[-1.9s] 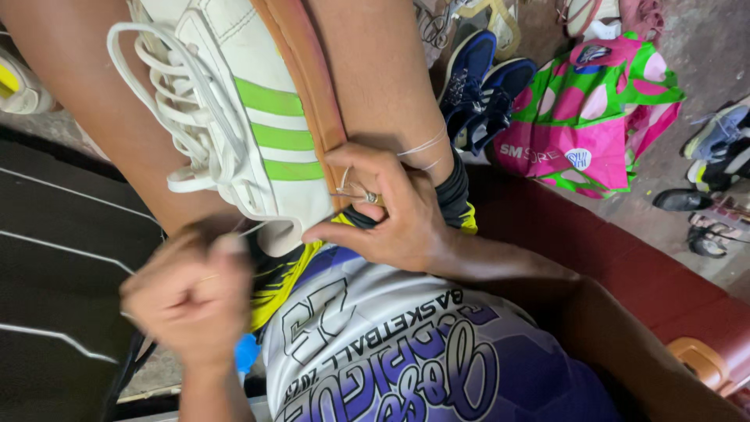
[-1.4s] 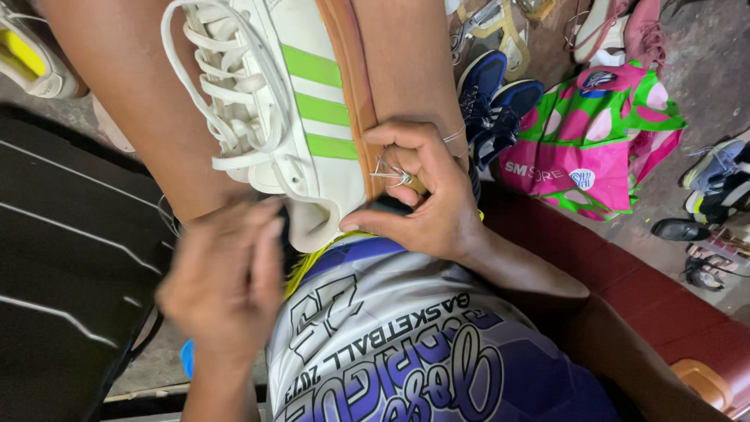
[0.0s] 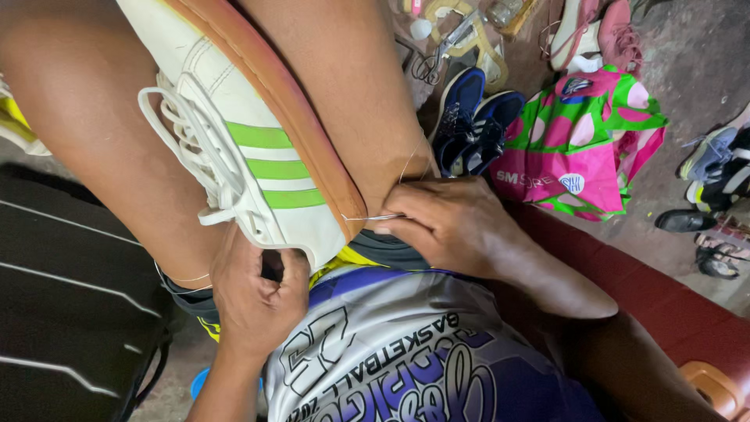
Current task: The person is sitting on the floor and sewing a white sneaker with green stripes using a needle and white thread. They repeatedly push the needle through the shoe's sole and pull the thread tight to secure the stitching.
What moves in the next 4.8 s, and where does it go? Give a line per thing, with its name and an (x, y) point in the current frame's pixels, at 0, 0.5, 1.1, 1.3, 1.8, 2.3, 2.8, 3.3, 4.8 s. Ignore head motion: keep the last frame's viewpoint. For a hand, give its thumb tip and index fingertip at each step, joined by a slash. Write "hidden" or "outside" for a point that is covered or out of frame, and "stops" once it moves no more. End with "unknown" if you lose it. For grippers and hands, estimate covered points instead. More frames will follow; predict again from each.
white sneaker with green stripes: (246, 135) (244, 118) (250, 131) (259, 135) (259, 140) (250, 138) (241, 131) (247, 125) (253, 133)
sewing awl with wooden handle: (393, 216) (366, 200) (369, 198) (370, 195) (377, 209) (370, 201) (487, 115) hidden (350, 194)
white thread: (401, 173) (407, 138) (232, 259) (210, 216) (230, 242) (161, 229) (393, 179) (391, 171) (172, 244)
left hand: (288, 237)/(287, 215) (309, 240)/(307, 215) (187, 278)/(165, 284) (256, 244)/(218, 233) (170, 175)/(145, 170) (258, 278)/(228, 241) (298, 234)/(296, 211) (317, 216)/(314, 200) (319, 215)/(306, 191)
right hand: (382, 224)/(391, 214) (328, 204)/(345, 208) (329, 186)/(345, 191) (332, 187)/(344, 195) (336, 199)/(351, 206) (329, 196)/(346, 206) (512, 100)/(498, 103) (449, 176)/(431, 163) (380, 208)/(360, 192)

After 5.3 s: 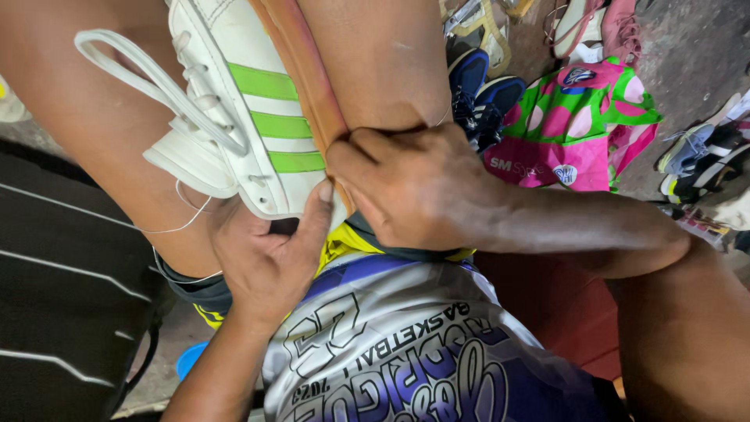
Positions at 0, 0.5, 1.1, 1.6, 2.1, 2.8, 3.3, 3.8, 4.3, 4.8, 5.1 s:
white sneaker with green stripes: (255, 103) (323, 97) (304, 101) (277, 111) (278, 108) (286, 105) (308, 92) (296, 93) (298, 95) (285, 94) (296, 95)
sewing awl with wooden handle: (397, 174) (420, 169) (434, 156) (385, 175) (425, 170) (474, 163) (459, 180) (458, 187) stops
white thread: (182, 223) (175, 240) (173, 213) (373, 179) (446, 121) (404, 165) (432, 153) (373, 195) (398, 202) (411, 159) (375, 215)
left hand: (329, 184)/(317, 171) (293, 248)/(266, 226) (221, 254)/(255, 256) (321, 217)/(325, 200) (322, 214)/(325, 192) (351, 244)/(322, 241) (403, 192)/(408, 174) (373, 207)/(374, 192) (421, 234)/(391, 138) (425, 238)/(366, 134) (431, 229)/(371, 123)
right hand: (346, 180)/(349, 162) (416, 160)/(429, 153) (403, 160)/(414, 157) (390, 188)/(406, 179) (400, 186)/(401, 158) (438, 179)/(498, 166) (424, 204)/(474, 178) (406, 238)/(412, 173) (415, 219)/(420, 194) (643, 36)/(652, 26) (637, 61)/(643, 47)

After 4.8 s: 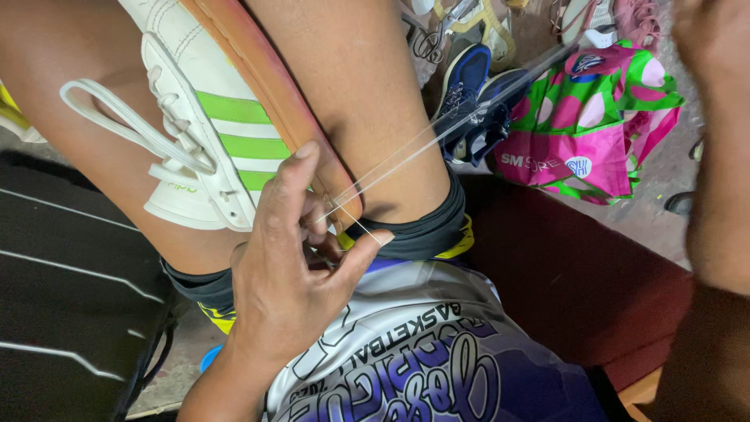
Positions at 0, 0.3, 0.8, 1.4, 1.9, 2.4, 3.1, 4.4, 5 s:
white sneaker with green stripes: (223, 120) (224, 121) (245, 127) (244, 122) (252, 123) (248, 125) (245, 126) (246, 129) (246, 133)
sewing awl with wooden handle: (407, 198) (405, 197) (401, 196) (360, 202) (367, 190) (392, 203) hidden (351, 191) (345, 189)
white thread: (393, 164) (355, 223) (344, 191) (225, 239) (333, 186) (345, 194) (404, 129) (387, 163) (416, 154)
left hand: (386, 244)/(302, 149) (385, 236)/(293, 141) (255, 242)/(226, 228) (196, 249)/(179, 301) (267, 237)/(254, 223) (283, 219)/(281, 225) (295, 224)/(296, 208) (314, 221)/(305, 197) (318, 222)/(305, 198)
right hand: (642, 13)/(652, 1) (633, 41)/(640, 26) (403, 196)/(380, 152) (305, 250)/(321, 161) (322, 241)/(329, 138) (352, 249)/(354, 145) (361, 185)/(370, 201) (395, 199)/(365, 180) (385, 205)/(356, 179)

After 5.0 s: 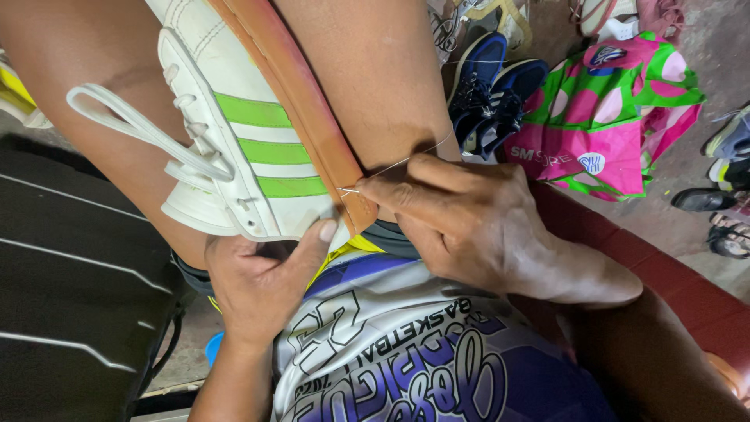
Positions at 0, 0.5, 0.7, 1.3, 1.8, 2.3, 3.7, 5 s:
white sneaker with green stripes: (252, 127) (263, 132) (266, 130) (290, 122) (292, 113) (262, 109) (269, 123) (241, 117)
sewing awl with wooden handle: (356, 190) (347, 188) (342, 189) (417, 155) (425, 161) (404, 164) (366, 175) (391, 207)
white thread: (410, 158) (410, 158) (410, 158) (191, 245) (275, 230) (247, 266) hidden (359, 193)
left hand: (326, 222)/(313, 197) (323, 213)/(307, 193) (317, 207)/(303, 188) (125, 289)/(145, 289) (270, 255)/(221, 231) (218, 277)/(239, 271) (307, 220)/(304, 197) (320, 223)/(306, 201)
right hand: (397, 207)/(369, 180) (394, 212)/(354, 180) (376, 205)/(352, 181) (380, 172)/(390, 164) (385, 160)/(401, 155) (363, 172)/(375, 167) (359, 191)/(393, 171) (384, 220)/(381, 180)

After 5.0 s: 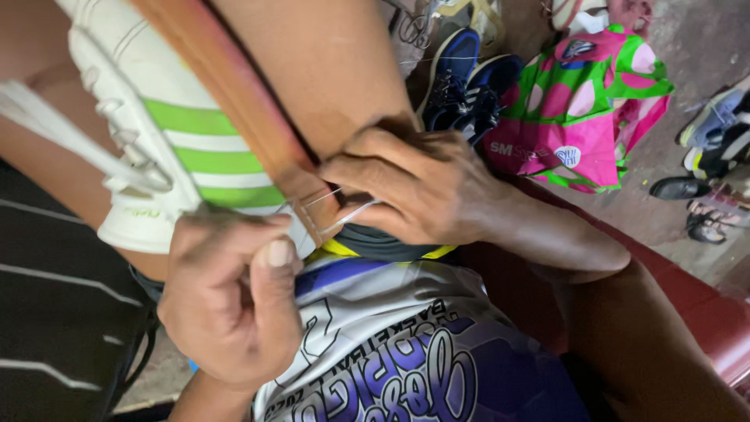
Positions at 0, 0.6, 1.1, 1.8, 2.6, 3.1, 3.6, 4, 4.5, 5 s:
white sneaker with green stripes: (187, 129) (198, 131) (190, 135) (224, 142) (224, 138) (230, 140) (220, 142) (221, 143) (230, 149) (228, 140)
sewing awl with wooden handle: (357, 211) hidden hidden (394, 198) (348, 193) (396, 209) (376, 192) (328, 184) (336, 147) (336, 198)
white thread: (319, 199) (327, 212) (341, 217) (343, 191) (189, 262) (334, 190) (328, 199) (367, 124) (364, 134) (360, 144)
left hand: (280, 231)/(264, 210) (363, 240)/(270, 145) (363, 235)/(264, 137) (241, 249)/(240, 238) (124, 267)/(129, 286) (273, 235)/(268, 216) (262, 239)/(264, 214) (281, 229)/(284, 207) (289, 257)/(285, 219) (293, 227)/(272, 191)
right hand: (351, 224)/(346, 184) (372, 168)/(369, 155) (586, 9)/(579, 5) (368, 237)/(354, 154) (291, 249)/(301, 158) (363, 253)/(344, 139) (358, 202)/(378, 195) (294, 195)/(317, 201) (344, 168)/(337, 171) (378, 202)/(350, 184)

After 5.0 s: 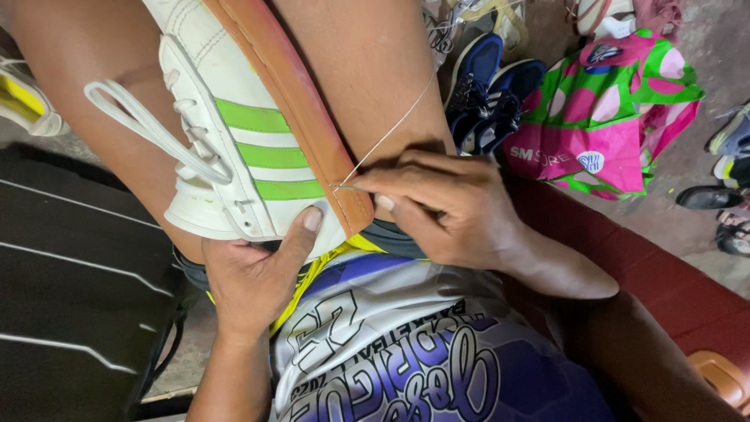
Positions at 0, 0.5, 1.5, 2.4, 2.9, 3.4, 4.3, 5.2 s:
white sneaker with green stripes: (255, 129) (253, 135) (262, 141) (272, 133) (268, 130) (265, 127) (257, 136) (265, 131)
sewing awl with wooden handle: (357, 189) (355, 188) (329, 181) (393, 156) (393, 157) (380, 165) hidden (443, 160)
white thread: (387, 135) (387, 135) (387, 135) (258, 264) hidden hidden (411, 99) (381, 167)
left hand: (314, 217)/(295, 180) (314, 218)/(296, 182) (315, 199)/(296, 180) (163, 264)/(138, 250) (291, 224)/(272, 207) (254, 228)/(270, 227) (296, 218)/(292, 193) (339, 249)/(318, 244)
right hand: (399, 195)/(373, 176) (391, 197)/(360, 173) (370, 199)/(360, 177) (349, 164)/(360, 162) (349, 157)/(360, 156) (348, 178)/(360, 165) (363, 185)/(356, 154) (408, 181)/(470, 152)

